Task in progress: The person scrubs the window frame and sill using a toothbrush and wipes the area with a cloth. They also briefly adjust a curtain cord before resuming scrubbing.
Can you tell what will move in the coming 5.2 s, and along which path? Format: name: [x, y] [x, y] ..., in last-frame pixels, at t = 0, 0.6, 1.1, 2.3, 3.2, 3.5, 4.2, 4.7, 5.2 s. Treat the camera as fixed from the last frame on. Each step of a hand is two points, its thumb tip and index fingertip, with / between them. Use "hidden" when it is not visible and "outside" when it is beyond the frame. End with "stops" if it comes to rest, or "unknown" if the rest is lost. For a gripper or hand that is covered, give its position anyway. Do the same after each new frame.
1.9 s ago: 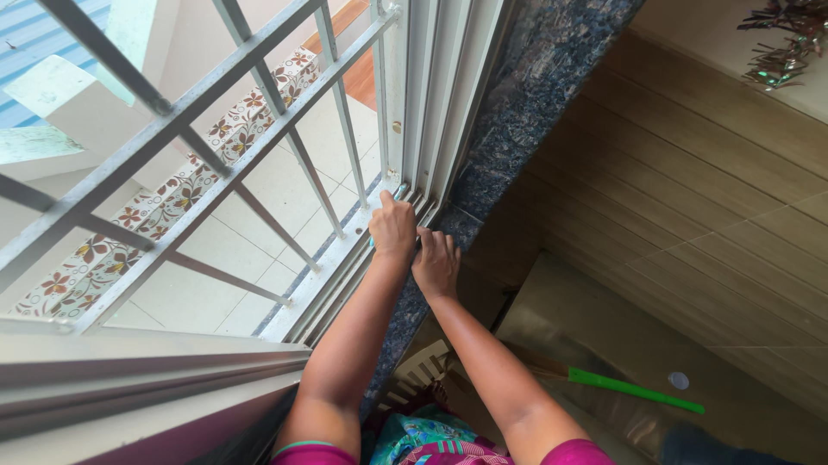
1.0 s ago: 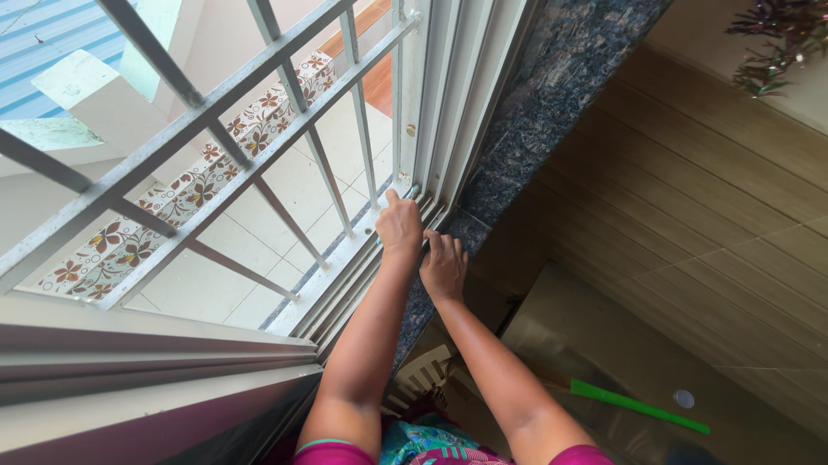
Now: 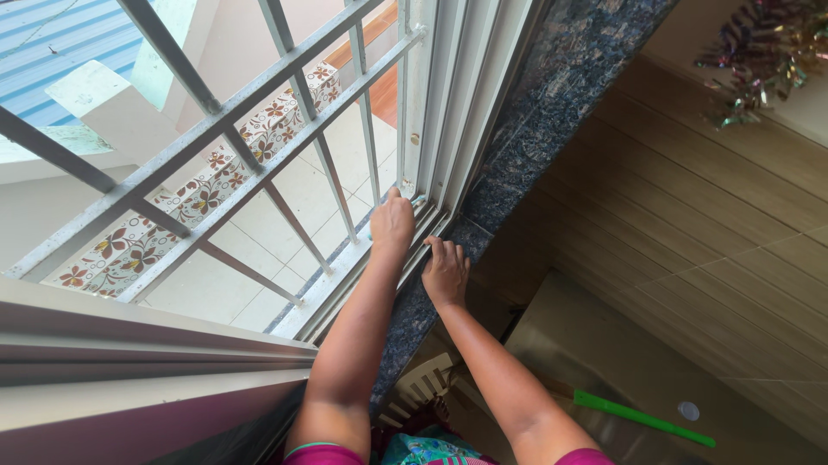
blue and white toothbrush: [414, 204] [408, 213] [434, 236] [409, 244] [440, 212] [414, 223] [414, 194] [524, 244] [468, 249]
left hand: [400, 210]/[402, 214] [400, 221]/[397, 228] [416, 245]/[416, 244] [406, 314]/[405, 286] [407, 311]/[398, 299] [407, 312]/[399, 300] [407, 310]/[398, 301] [401, 234]/[408, 224] [412, 205]/[415, 207]
right hand: [433, 258]/[429, 240] [434, 260]/[429, 243] [436, 259]/[432, 246] [439, 235]/[446, 241] [438, 236]/[445, 241] [427, 213]/[436, 215] [421, 176]/[424, 180] [487, 247]/[491, 247] [452, 256]/[467, 245]

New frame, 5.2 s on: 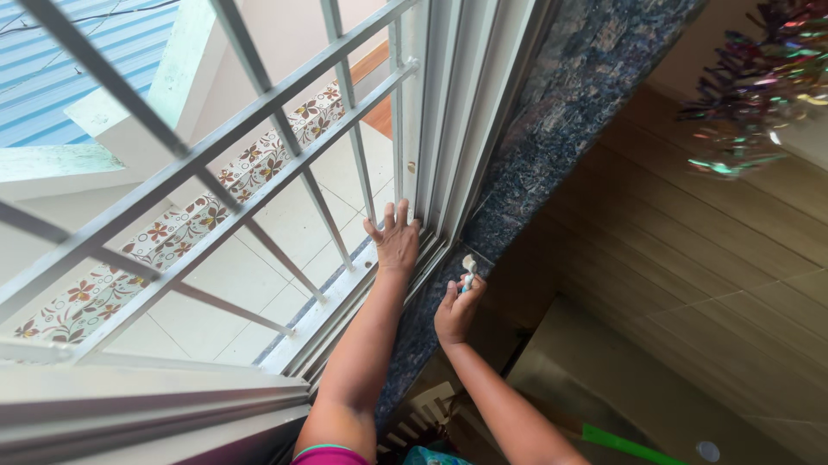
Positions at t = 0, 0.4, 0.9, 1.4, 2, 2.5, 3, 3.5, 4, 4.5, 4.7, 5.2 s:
blue and white toothbrush: [467, 278] [456, 276] [450, 275] [452, 276] [448, 273] [477, 278] [420, 273] [436, 266] [458, 259] [469, 263] [447, 261] [453, 272]
left hand: [411, 231]/[414, 233] [413, 230]/[418, 239] [417, 234]/[417, 243] [410, 239]/[423, 232] [418, 240]/[428, 229] [411, 260]/[411, 245] [393, 335]/[389, 314] [387, 350]/[390, 331] [385, 349]/[388, 331] [385, 350]/[388, 328] [386, 349]/[389, 326] [385, 346]/[384, 318]
right hand: [450, 284]/[466, 274] [447, 287]/[459, 275] [448, 289]/[454, 278] [450, 288]/[454, 279] [451, 287]/[453, 278] [455, 284]/[464, 279] [445, 285]/[440, 280] [465, 254]/[463, 258] [480, 266]/[480, 263] [493, 281]/[489, 271] [464, 279]/[466, 270] [463, 301]/[468, 280]

